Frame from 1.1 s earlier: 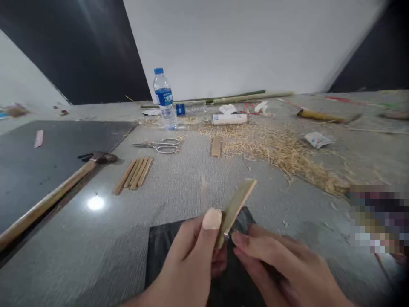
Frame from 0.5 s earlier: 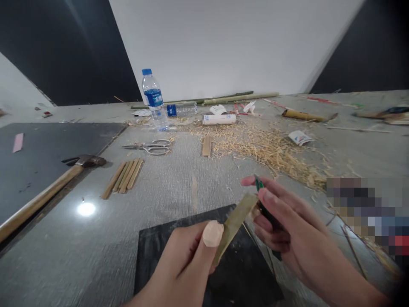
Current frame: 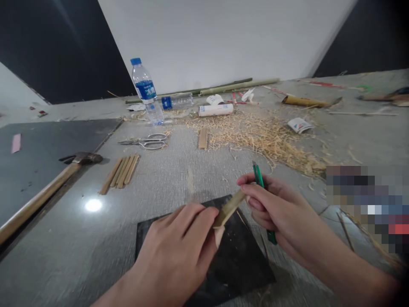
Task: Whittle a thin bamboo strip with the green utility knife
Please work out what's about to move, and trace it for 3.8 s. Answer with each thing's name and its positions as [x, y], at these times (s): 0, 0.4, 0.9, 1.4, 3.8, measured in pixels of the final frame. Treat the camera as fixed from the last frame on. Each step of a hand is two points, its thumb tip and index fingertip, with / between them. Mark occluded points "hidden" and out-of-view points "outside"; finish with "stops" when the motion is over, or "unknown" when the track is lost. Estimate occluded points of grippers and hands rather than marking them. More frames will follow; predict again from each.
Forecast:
thin bamboo strip: [229, 210] [221, 215] [203, 205] [202, 204] [195, 235]
green utility knife: [263, 198] [255, 208] [226, 225] [222, 228] [249, 205]
left hand: [214, 230]/[220, 219] [202, 236]/[214, 226] [192, 221]/[196, 230] [192, 224]/[196, 227] [185, 270]/[189, 280]
right hand: [237, 181]/[239, 185] [232, 185]/[232, 193] [212, 221]/[212, 229] [208, 227]/[210, 238] [242, 201]/[240, 193]

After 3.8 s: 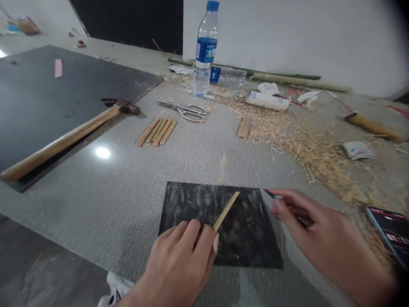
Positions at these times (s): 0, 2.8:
thin bamboo strip: [224, 214] [213, 218]
green utility knife: [291, 210] [279, 255]
left hand: [210, 237]/[212, 245] [194, 242]/[200, 231]
right hand: [287, 203]/[280, 195] [263, 243]/[263, 233]

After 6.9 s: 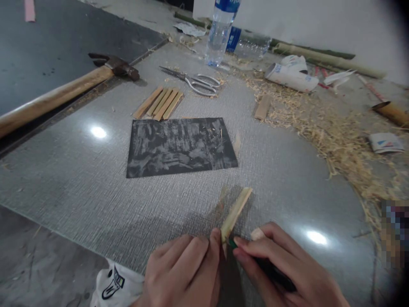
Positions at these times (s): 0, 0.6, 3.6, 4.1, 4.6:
green utility knife: [265, 266] [307, 252] hidden [302, 247] [257, 258]
left hand: [210, 240]/[219, 237] [208, 237]/[219, 241] [204, 247]/[227, 237] [206, 243]/[219, 244] [206, 239]/[214, 240]
right hand: [241, 251]/[237, 257] [270, 235]/[270, 231] unknown

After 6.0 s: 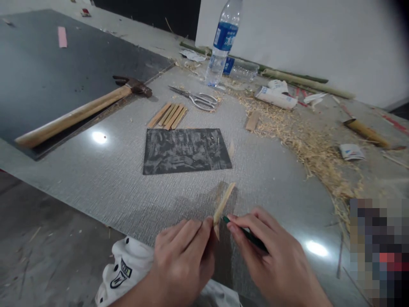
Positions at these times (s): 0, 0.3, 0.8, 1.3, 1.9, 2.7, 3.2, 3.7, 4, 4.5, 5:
thin bamboo strip: [223, 204] [223, 201] [222, 198] [221, 198] [223, 199] [224, 200] [217, 196] [235, 199] [240, 195] [244, 188] [238, 181]
green utility knife: [246, 235] [240, 230] [237, 226] [235, 225] [241, 225] [238, 226] [260, 198] [280, 188] [280, 195] [312, 199] [290, 183]
left hand: [208, 227]/[216, 224] [207, 223]/[214, 224] [208, 220]/[213, 231] [207, 224]/[215, 229] [206, 222]/[214, 227] [205, 225]/[211, 237] [207, 221]/[210, 236] [217, 218]/[223, 220] [233, 200]/[235, 197] [261, 162]/[258, 164] [253, 166]/[254, 176]
right hand: [233, 227]/[227, 227] [228, 225]/[224, 225] [226, 222]/[223, 224] [225, 219]/[224, 220] [230, 220]/[226, 218] [231, 223]/[224, 217] [256, 204]/[254, 199] [266, 190]/[258, 180] [264, 191]/[253, 196] [317, 182]/[284, 179] [293, 180]/[278, 197]

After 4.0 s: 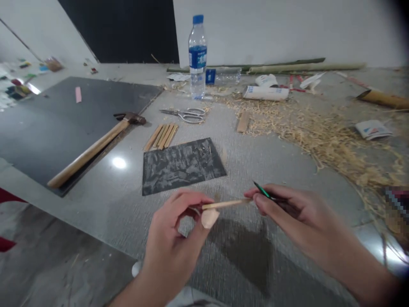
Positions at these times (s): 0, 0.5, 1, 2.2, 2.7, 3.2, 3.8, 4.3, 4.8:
thin bamboo strip: [226, 204] [229, 197] [228, 189] [248, 186] [239, 191] [241, 189] [244, 188] stops
green utility knife: [270, 198] [302, 199] [281, 183] [266, 200] [269, 194] [265, 196] [263, 198] [260, 193] [261, 196]
left hand: [215, 211]/[217, 207] [240, 168]/[241, 169] [241, 171]/[245, 181] [268, 195]/[248, 200] [245, 193]/[244, 204] [251, 195]/[252, 205] [249, 196]/[247, 206] [257, 186]/[244, 204] [256, 190]/[250, 208]
right hand: [251, 196]/[247, 203] [300, 180]/[272, 181] [280, 181]/[272, 200] [253, 197]/[255, 221] [259, 192]/[258, 216] [264, 190]/[258, 220] [259, 194]/[254, 221] [253, 194]/[258, 218] [257, 194]/[258, 221]

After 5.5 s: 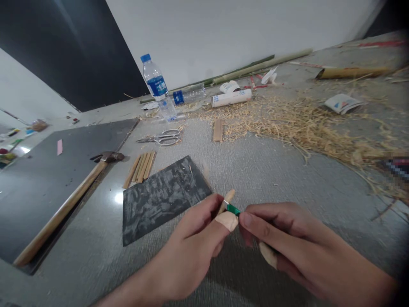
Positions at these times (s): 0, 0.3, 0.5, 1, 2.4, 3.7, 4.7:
green utility knife: [241, 216] [242, 212] [244, 212] [243, 215] [245, 214] [245, 217] [257, 196]
right hand: [236, 215]/[245, 249] [235, 212]/[245, 244] [235, 220]/[257, 248] [239, 210]/[246, 247] [236, 215]/[250, 246] [235, 216]/[258, 247] [252, 196]/[271, 234]

